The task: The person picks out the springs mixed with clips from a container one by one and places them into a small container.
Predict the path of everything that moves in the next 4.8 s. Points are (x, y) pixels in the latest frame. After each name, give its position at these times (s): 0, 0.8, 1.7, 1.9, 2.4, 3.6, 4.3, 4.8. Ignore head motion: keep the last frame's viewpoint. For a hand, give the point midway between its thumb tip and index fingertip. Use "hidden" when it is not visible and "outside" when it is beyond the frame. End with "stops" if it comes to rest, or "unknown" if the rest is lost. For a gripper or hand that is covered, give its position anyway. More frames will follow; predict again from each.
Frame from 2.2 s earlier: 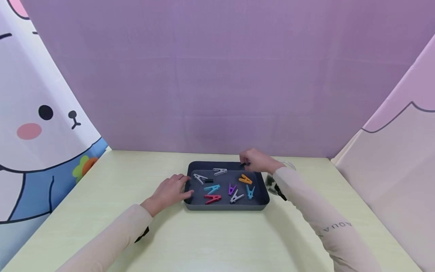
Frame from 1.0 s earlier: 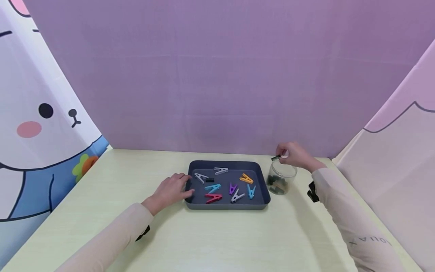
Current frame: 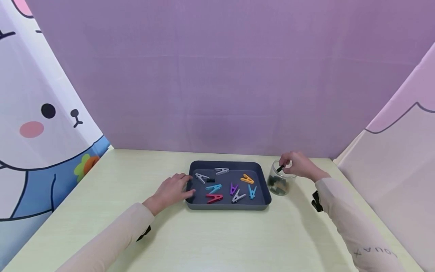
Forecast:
right hand: (281, 168) (282, 169) (275, 162) (269, 163) (250, 171) (220, 176) (212, 178) (209, 180)

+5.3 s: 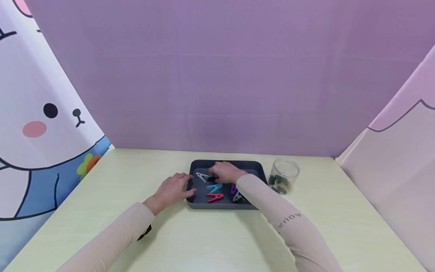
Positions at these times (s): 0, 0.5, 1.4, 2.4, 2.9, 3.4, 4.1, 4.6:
small black spring: (211, 179) (212, 180) (215, 175) (238, 165) (250, 162) (264, 158) (283, 162) (282, 167)
right hand: (211, 180) (213, 180) (217, 175) (236, 167) (251, 164) (267, 160) (285, 163) (286, 167)

